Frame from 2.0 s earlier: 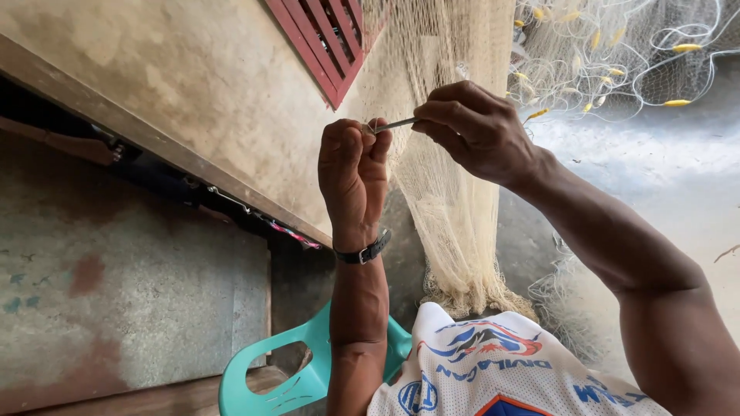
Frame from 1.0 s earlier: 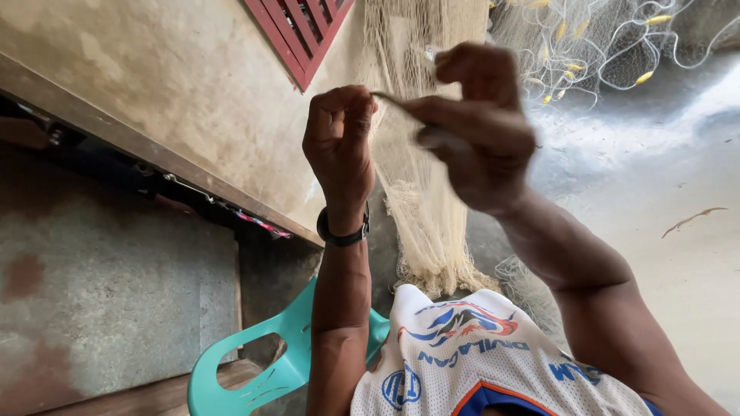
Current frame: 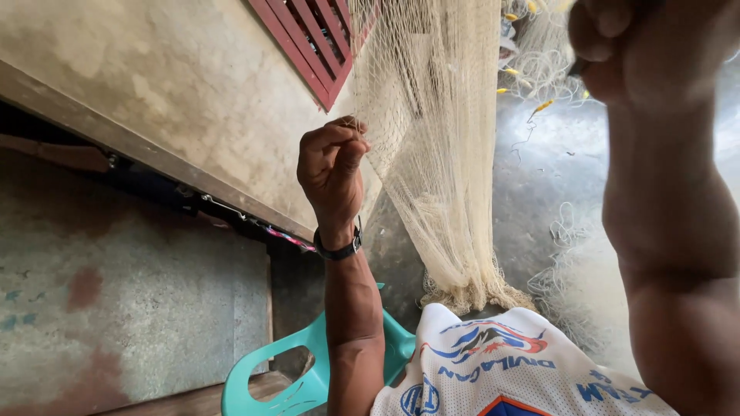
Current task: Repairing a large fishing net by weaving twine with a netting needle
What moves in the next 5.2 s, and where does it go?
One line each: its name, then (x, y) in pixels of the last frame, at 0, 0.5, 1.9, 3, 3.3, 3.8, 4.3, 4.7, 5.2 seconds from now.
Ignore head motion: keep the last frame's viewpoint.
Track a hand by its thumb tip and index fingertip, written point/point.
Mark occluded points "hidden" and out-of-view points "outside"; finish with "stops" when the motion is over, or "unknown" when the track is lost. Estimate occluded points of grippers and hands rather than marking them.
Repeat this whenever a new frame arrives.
slim gray netting needle: (585, 60) (511, 161) (428, 291) (421, 175) (419, 139) (383, 129) (463, 97) (419, 140) hidden
large cream fishing net: (442, 150) (442, 149) (469, 140) (448, 145) (445, 173) (448, 199) (442, 165) (432, 178) (441, 165)
left hand: (358, 149)/(346, 137) (351, 153)/(339, 148) (412, 146)/(408, 133) (365, 146)/(380, 153) (354, 146)/(369, 145) (384, 145)/(389, 137) (395, 139)/(393, 131) (384, 144)/(379, 137) (369, 140)/(379, 154)
right hand: outside/(626, 2) (508, 181)/(487, 153) (426, 286)/(413, 274) (447, 274)/(439, 253) (428, 149)/(419, 129) (402, 134)/(390, 118) (456, 105)/(448, 89) (419, 147)/(419, 141) unknown

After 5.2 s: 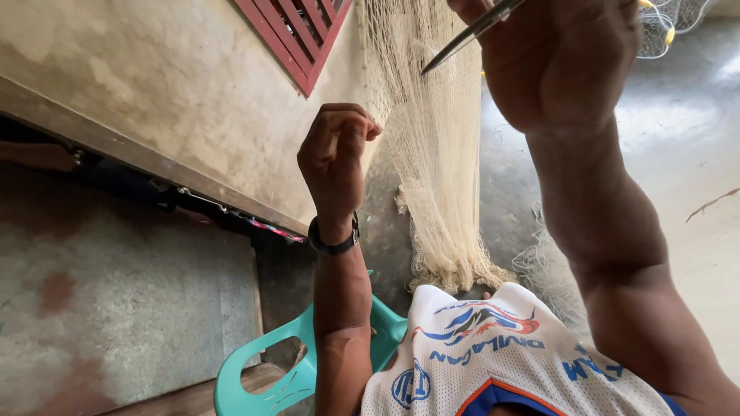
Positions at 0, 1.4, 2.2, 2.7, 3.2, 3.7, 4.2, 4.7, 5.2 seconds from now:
slim gray netting needle: hidden (396, 110) (381, 138) (441, 127) (572, 44) (447, 175) (391, 252) (395, 245) (435, 247)
large cream fishing net: (432, 144) (431, 153) (438, 184) (451, 167) (447, 140) (431, 134) (433, 139) (441, 130) (471, 121)
left hand: (356, 120)/(367, 135) (335, 121)/(352, 142) (361, 134)/(379, 147) (387, 119)/(401, 116) (363, 95)/(374, 108) (351, 108)/(358, 125) (354, 102)/(352, 130) (345, 97)/(353, 121) (437, 106)/(435, 100)

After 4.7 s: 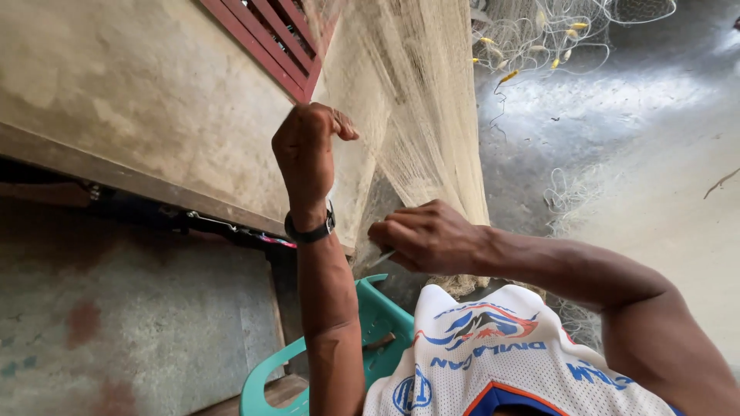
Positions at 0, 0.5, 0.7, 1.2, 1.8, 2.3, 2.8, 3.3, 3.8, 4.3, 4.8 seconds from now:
slim gray netting needle: (391, 252) (430, 251) (467, 245) (473, 165) (447, 140) (471, 149) (477, 146) (432, 165) (447, 149) (482, 136) (488, 128)
large cream fishing net: (425, 133) (456, 120) (460, 112) (446, 129) (413, 138) (418, 139) (418, 156) (395, 162) (394, 161) (412, 152) (412, 154)
left hand: (325, 110)/(337, 133) (421, 109)/(418, 103) (388, 95)/(389, 99) (334, 134)/(320, 129) (309, 124)/(297, 110) (320, 111)/(324, 97) (324, 127)/(330, 125) (280, 149)/(282, 146) (289, 138)/(276, 147) (300, 124)/(292, 106) (302, 136)/(296, 114)
right hand: (378, 247)/(379, 242) (415, 246)/(404, 240) (447, 244)/(435, 237) (453, 169)/(448, 164) (424, 143)/(422, 142) (443, 152)/(448, 152) (446, 149)/(453, 151) (406, 172)/(409, 169) (414, 170)/(418, 169) (446, 155)/(452, 157) (459, 143)/(462, 148)

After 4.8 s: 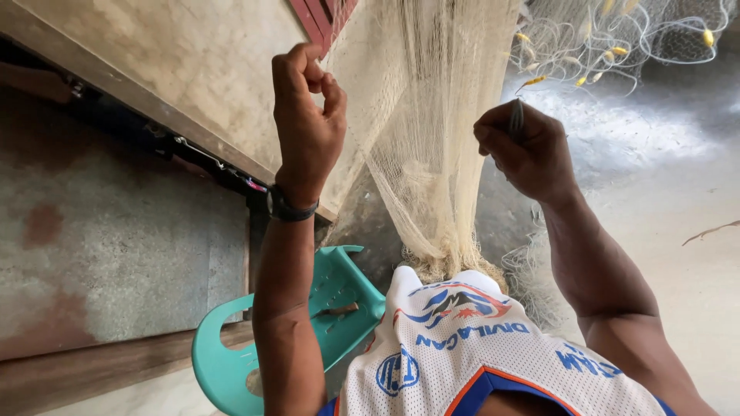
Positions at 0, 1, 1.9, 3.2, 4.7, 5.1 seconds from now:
slim gray netting needle: (516, 120) (519, 126) (583, 126) (558, 123) (433, 209) (445, 199)
large cream fishing net: (432, 129) (434, 127) (456, 119) (449, 115) (467, 132) (467, 132)
left hand: (322, 81)/(322, 53) (356, 87)/(341, 55) (409, 59)/(407, 58) (437, 53)/(434, 46) (315, 209)/(310, 225) (338, 312)/(341, 305)
right hand: (482, 129)/(483, 136) (488, 135)/(482, 136) (551, 130)/(545, 135) (528, 123)/(527, 119) (430, 208)/(427, 198) (430, 220)/(434, 215)

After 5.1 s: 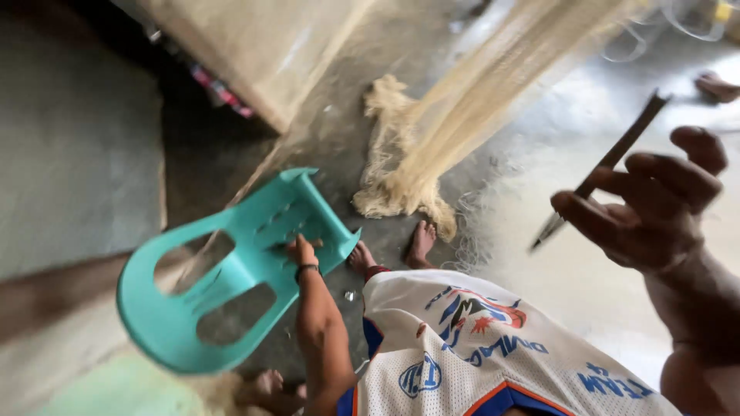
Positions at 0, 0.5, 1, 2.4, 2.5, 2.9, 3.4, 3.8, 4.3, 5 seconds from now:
slim gray netting needle: (601, 171) (551, 216) (514, 205) hidden hidden hidden (487, 207) (423, 200) hidden hidden
large cream fishing net: (474, 98) (474, 98) (474, 98) (474, 98) (474, 98) (474, 98) (534, 56) (543, 34) (540, 30) (537, 6)
curved knife with wooden handle: (294, 245) (282, 229) hidden (587, 25) (607, 58) (729, 97) outside outside outside outside
left hand: (301, 233)/(303, 225) (303, 204)/(308, 220) unknown
right hand: (553, 191)/(577, 191) (514, 232)/(511, 221) (508, 200)/(506, 192) (651, 100)/(671, 44) (651, 113)/(672, 32) (653, 135)/(656, 83) outside outside outside outside

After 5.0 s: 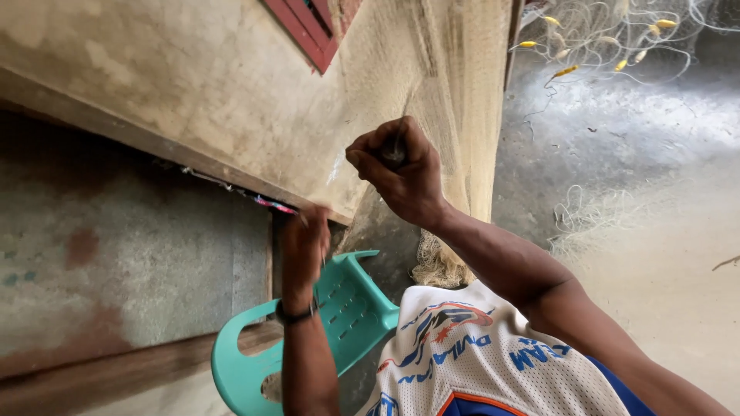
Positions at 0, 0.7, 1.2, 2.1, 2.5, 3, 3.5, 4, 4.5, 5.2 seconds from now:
slim gray netting needle: hidden (308, 158) (326, 165) (304, 182) (435, 148) (529, 144) (447, 145) (402, 155) (380, 158) (350, 168)
large cream fishing net: (451, 133) (434, 131) (433, 136) (426, 122) (480, 120) (520, 130) (531, 135) (500, 125) (463, 120) (460, 124)
curved knife with wooden handle: (395, 150) (398, 186) (410, 192) (464, 159) (592, 166) (686, 175) (642, 171) (572, 162) (510, 140) (487, 142)
left hand: (330, 217)/(334, 211) (351, 149)/(345, 142) (369, 142)/(365, 138) (350, 170)/(345, 164) (476, 144)/(468, 131) (571, 86)/(599, 111) (477, 109)/(483, 111) (424, 125)/(423, 123) (389, 125)/(387, 124) (364, 141)/(362, 141)
right hand: (350, 155)/(372, 146) (351, 195)/(373, 184) (360, 202)/(384, 190) (412, 181)/(434, 164) (520, 178)/(549, 166) (589, 178)/(632, 173) (561, 166)/(598, 167) (496, 169)/(527, 167) (455, 149)/(479, 143) (483, 148)/(470, 133)

